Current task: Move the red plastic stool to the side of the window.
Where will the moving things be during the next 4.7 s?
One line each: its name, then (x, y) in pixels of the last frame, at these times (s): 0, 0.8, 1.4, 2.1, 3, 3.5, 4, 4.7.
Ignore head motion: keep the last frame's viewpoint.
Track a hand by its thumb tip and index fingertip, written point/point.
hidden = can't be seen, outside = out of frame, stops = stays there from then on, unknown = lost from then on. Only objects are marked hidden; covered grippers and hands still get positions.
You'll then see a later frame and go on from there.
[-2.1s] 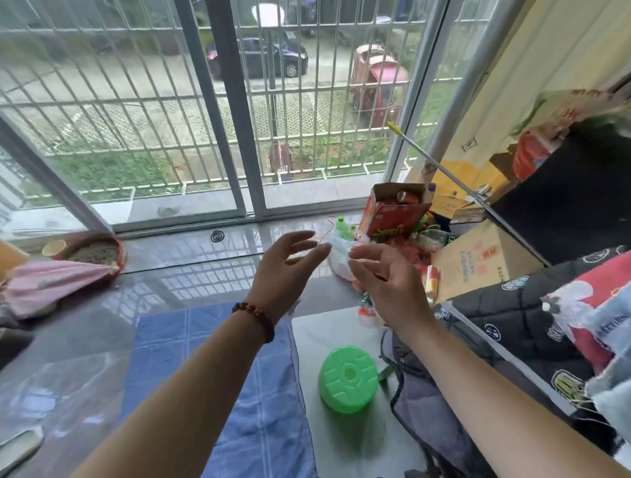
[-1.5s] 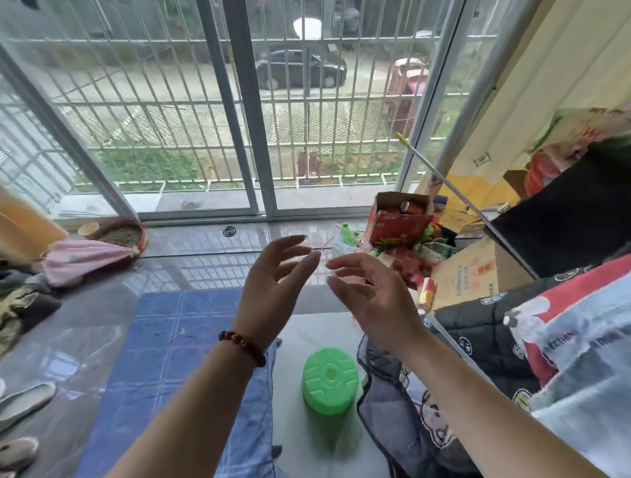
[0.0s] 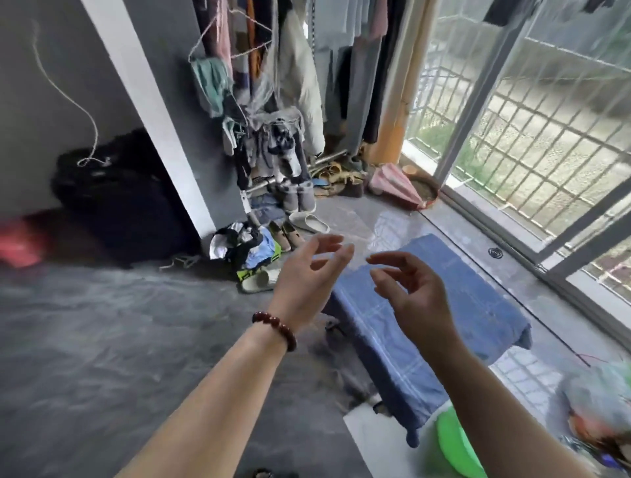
left hand: (354, 245)/(349, 238) (133, 225)/(137, 221) (54, 150)/(57, 150) outside outside outside outside outside
right hand: (371, 271)/(369, 263) (153, 236)/(149, 232) (76, 157)/(67, 152) outside outside outside outside outside

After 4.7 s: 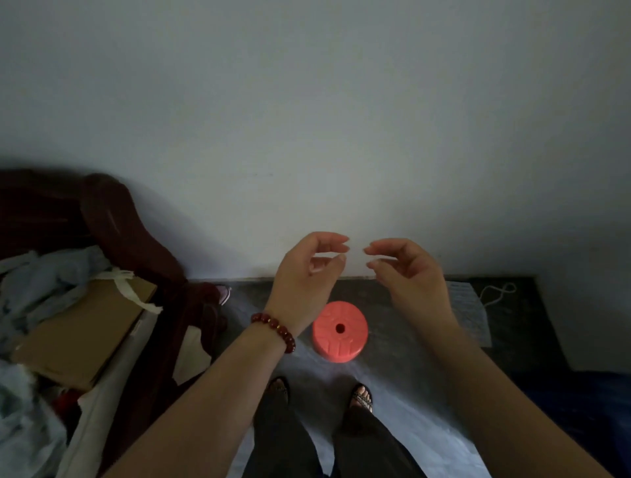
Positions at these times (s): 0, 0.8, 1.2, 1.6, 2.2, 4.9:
red plastic stool: (340, 331) (340, 331) (340, 331) (340, 331) (340, 331) outside
left hand: (343, 256)/(350, 240) (328, 270)/(335, 263) (349, 298)/(349, 299) (342, 326)/(345, 320) (331, 332)/(342, 328) outside
right hand: (372, 262)/(371, 247) (350, 273)/(352, 270) (352, 296)/(351, 294) (350, 329)/(349, 325) (338, 352)/(340, 326) unknown

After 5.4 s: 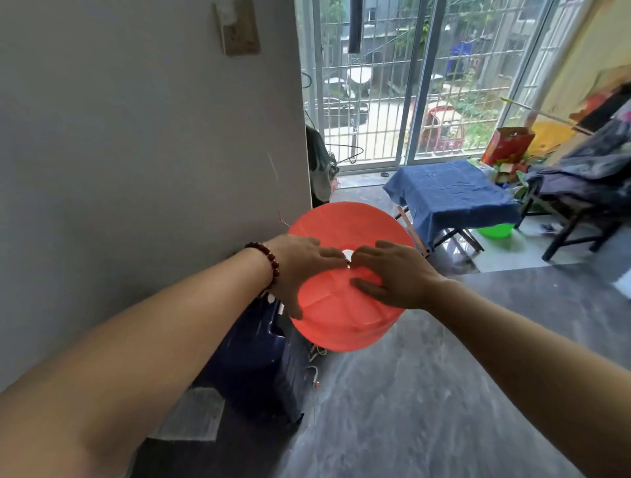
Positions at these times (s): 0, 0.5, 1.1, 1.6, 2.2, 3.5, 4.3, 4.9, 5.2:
red plastic stool: (348, 274) (371, 213) (446, 175) (494, 150) (494, 135) (447, 97) (401, 90) (390, 87) (401, 83)
left hand: (304, 319)/(353, 260) (334, 243)/(374, 208) (411, 195)/(449, 171) (460, 168)/(496, 147) (462, 151)/(492, 135) (432, 108)/(445, 97) (388, 100)/(400, 90) (377, 97)/(389, 88) (388, 92)/(401, 84)
right hand: (351, 280)/(346, 264) (373, 216)/(371, 210) (450, 178)/(447, 177) (500, 151)/(494, 153) (499, 133)/(492, 139) (451, 98)/(445, 102) (404, 90)/(401, 94) (393, 87)/(392, 92) (404, 83)/(403, 88)

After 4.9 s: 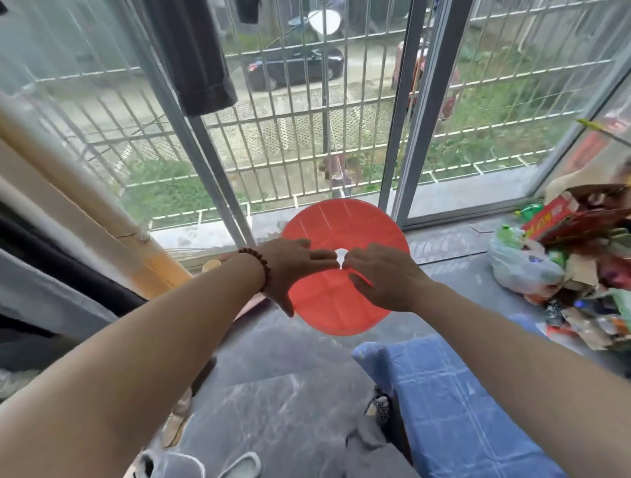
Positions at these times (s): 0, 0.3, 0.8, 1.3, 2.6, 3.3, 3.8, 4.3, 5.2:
red plastic stool: (343, 266) (379, 219) (418, 198) (431, 190) (420, 277) (409, 292) (405, 289) stops
left hand: (295, 316)/(341, 259) (339, 248)/(383, 205) (381, 209)/(421, 185) (392, 185)/(434, 173) (397, 264)/(418, 269) (399, 282)/(411, 286) (396, 286)/(411, 285) (392, 286)/(409, 285) (429, 247)/(442, 237)
right hand: (353, 275)/(350, 272) (393, 217)/(387, 218) (430, 197)/(424, 198) (435, 186)/(432, 186) (420, 280)/(417, 271) (411, 299)/(411, 287) (409, 304)/(414, 289) (409, 302)/(415, 288) (434, 251)/(441, 244)

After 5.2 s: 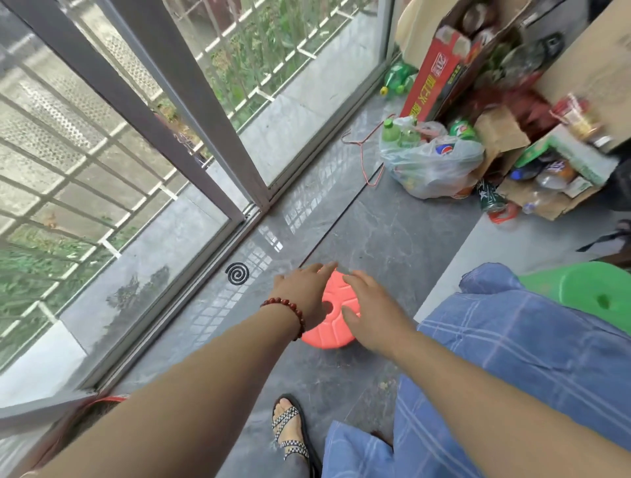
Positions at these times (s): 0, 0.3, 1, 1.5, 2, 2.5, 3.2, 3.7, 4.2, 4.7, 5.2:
left hand: (329, 299)/(336, 256) (335, 315)/(321, 246) unknown
right hand: (342, 303)/(344, 271) (353, 314)/(355, 279) unknown

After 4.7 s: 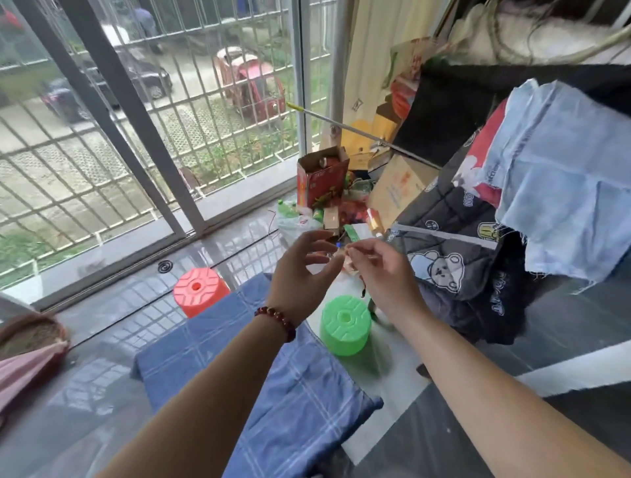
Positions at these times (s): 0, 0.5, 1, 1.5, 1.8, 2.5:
left hand: (343, 255)/(336, 235) (358, 217)/(350, 202) (369, 220)/(363, 209) (346, 258)/(343, 251) (342, 283)/(340, 277) (340, 324)/(332, 319)
right hand: (350, 246)/(347, 245) (366, 210)/(362, 211) (372, 214)/(370, 215) (348, 252)/(347, 250) (339, 278)/(338, 278) (344, 317)/(344, 314)

